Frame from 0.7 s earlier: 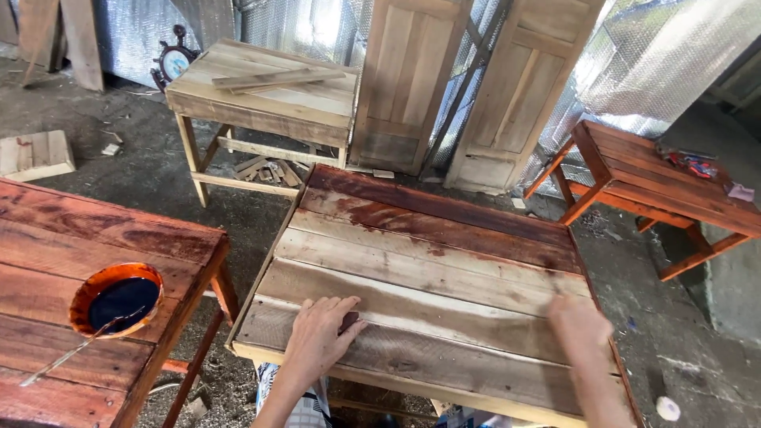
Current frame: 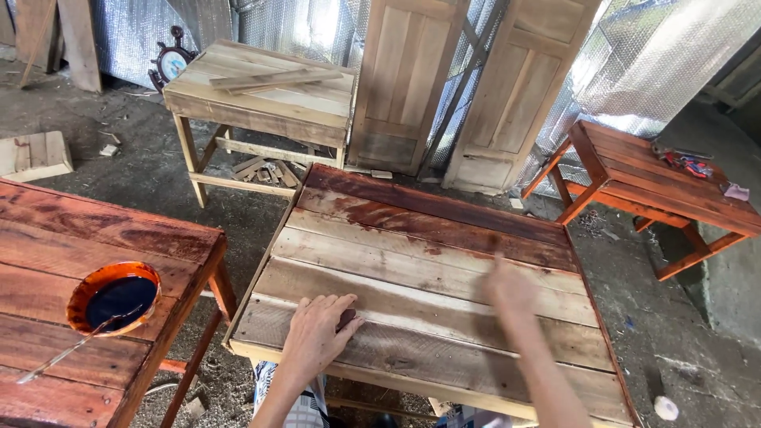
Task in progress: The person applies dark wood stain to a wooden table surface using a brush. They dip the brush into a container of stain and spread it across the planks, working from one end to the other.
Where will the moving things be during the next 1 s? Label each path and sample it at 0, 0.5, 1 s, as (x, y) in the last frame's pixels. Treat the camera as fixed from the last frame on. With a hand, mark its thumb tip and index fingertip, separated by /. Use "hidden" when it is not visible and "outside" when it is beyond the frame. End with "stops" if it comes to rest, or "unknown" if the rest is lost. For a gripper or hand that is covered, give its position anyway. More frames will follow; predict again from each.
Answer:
small stain brush: (497, 251) (425, 225) (210, 261)
right hand: (482, 280)/(490, 260) (423, 242)/(424, 248) (242, 262)/(237, 258)

